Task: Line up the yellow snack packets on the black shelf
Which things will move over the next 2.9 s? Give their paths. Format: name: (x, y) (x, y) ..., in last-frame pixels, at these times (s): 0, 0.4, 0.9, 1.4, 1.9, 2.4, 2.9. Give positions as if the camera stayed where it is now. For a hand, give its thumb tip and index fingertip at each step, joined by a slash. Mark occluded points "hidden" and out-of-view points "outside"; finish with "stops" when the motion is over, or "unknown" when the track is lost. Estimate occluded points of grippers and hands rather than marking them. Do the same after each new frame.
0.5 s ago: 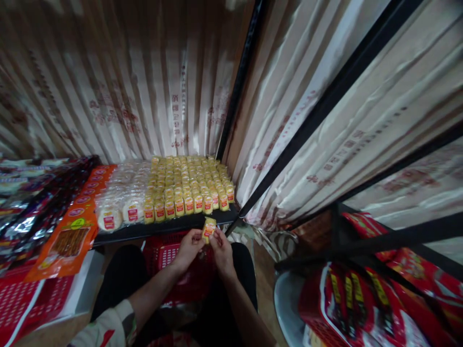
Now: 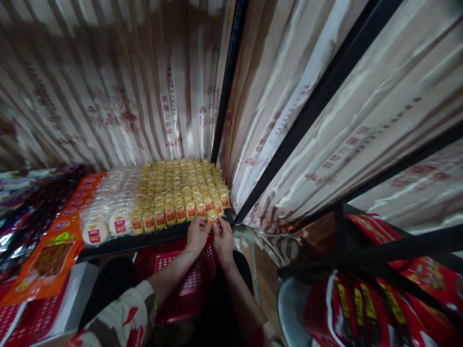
yellow snack packet with red label: (212, 218) (210, 215) (222, 214) (220, 213) (225, 201) stops
left hand: (207, 225)/(207, 221) (207, 220)/(207, 219) (220, 220)/(219, 218) (220, 210)/(217, 213) (224, 200)/(222, 192) (228, 203)/(228, 198) (226, 204)/(228, 201)
right hand: (217, 223)/(215, 218) (215, 220)/(216, 218) (222, 224)/(227, 216) (226, 225)/(228, 214) (219, 228)/(218, 212) (219, 230)/(218, 214) (221, 225)/(228, 209)

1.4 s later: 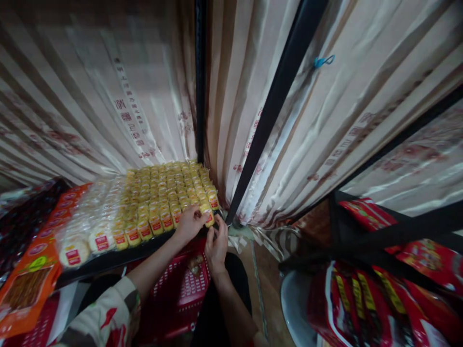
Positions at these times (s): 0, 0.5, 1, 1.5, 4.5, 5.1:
yellow snack packet with red label: (208, 216) (211, 203) (214, 204) (216, 202) (215, 207) (215, 207)
left hand: (206, 213)/(203, 216) (210, 202)/(208, 193) (214, 204)/(214, 198) (214, 206)/(215, 201) (179, 258)/(184, 259) (172, 259)/(175, 259)
right hand: (214, 228)/(216, 216) (208, 232)/(206, 214) (208, 234)/(206, 217) (210, 228)/(216, 210) (183, 261)/(177, 260) (174, 273)/(170, 262)

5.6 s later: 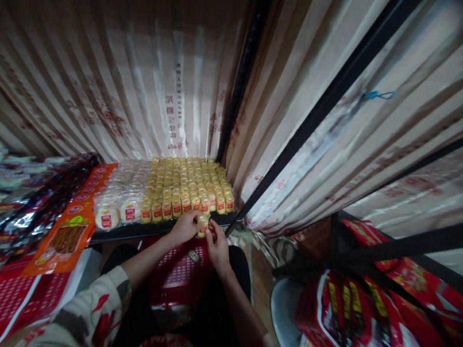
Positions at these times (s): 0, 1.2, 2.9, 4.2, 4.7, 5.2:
yellow snack packet with red label: (203, 225) (215, 204) stops
left hand: (201, 223)/(203, 219) (215, 204)/(214, 198) (209, 220)/(213, 216) (189, 251)/(191, 257) unknown
right hand: (209, 232)/(210, 222) (216, 224)/(216, 208) (216, 213)/(214, 209) unknown

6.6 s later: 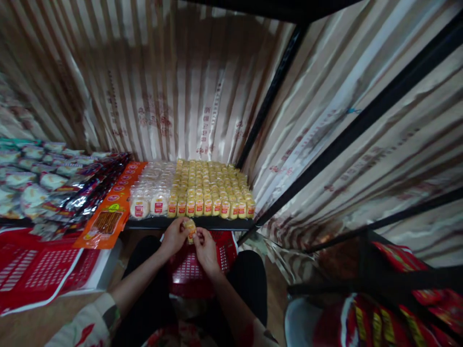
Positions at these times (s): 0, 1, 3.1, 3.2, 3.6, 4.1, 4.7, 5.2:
yellow snack packet with red label: (190, 229) (252, 212) hidden (254, 212) (253, 214) (253, 214) hidden hidden
left hand: (188, 230)/(190, 222) (251, 212)/(254, 207) unknown
right hand: (197, 235)/(195, 231) (241, 233)/(250, 218) unknown

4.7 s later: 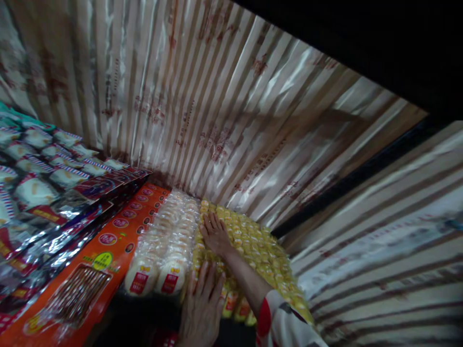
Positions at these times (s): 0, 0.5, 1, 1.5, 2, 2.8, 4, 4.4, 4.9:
right hand: (203, 227)/(206, 216) (198, 205)/(203, 200) (198, 208)/(203, 202) (206, 210)/(212, 205) (212, 213)/(219, 207) (219, 218)/(224, 211) (231, 223)/(237, 219) (237, 225)/(243, 221) (241, 228)/(248, 224)

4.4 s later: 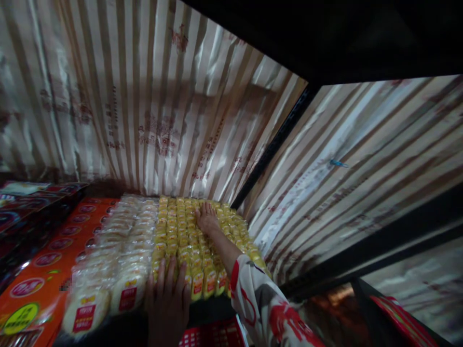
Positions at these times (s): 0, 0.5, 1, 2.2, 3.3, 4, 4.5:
right hand: (198, 210)/(204, 204) (202, 211)/(209, 205) (208, 210)/(215, 205) (236, 213)/(233, 209) (234, 214)/(233, 212) (231, 214)/(231, 208) (210, 221)/(211, 211)

